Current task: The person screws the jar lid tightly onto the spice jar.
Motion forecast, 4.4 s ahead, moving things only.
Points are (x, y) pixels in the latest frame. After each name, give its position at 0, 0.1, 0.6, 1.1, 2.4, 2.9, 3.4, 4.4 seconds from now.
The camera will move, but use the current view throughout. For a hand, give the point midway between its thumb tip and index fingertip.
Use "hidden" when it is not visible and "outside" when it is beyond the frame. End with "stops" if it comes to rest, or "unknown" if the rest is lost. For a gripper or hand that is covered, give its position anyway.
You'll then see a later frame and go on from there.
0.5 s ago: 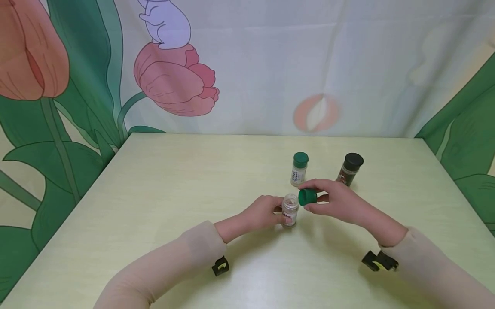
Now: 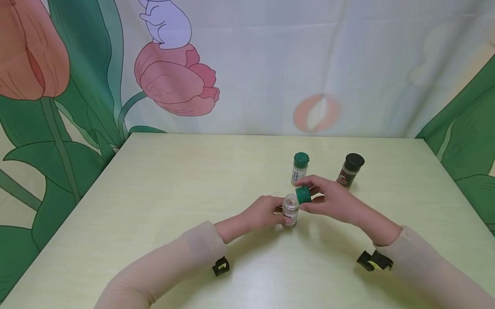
green jar lid: (303, 196) (301, 196) (293, 197) stops

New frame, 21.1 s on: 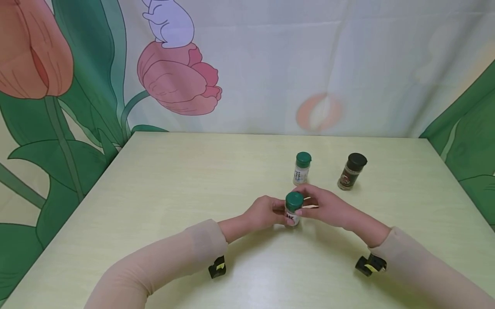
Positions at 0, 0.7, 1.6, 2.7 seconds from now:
green jar lid: (294, 200) (289, 197) (268, 181) (255, 162)
clear spice jar with pink and white label: (292, 215) (288, 212) (268, 195) (256, 177)
left hand: (284, 209) (280, 206) (263, 191) (252, 174)
right hand: (282, 198) (294, 209) (296, 215) (302, 215)

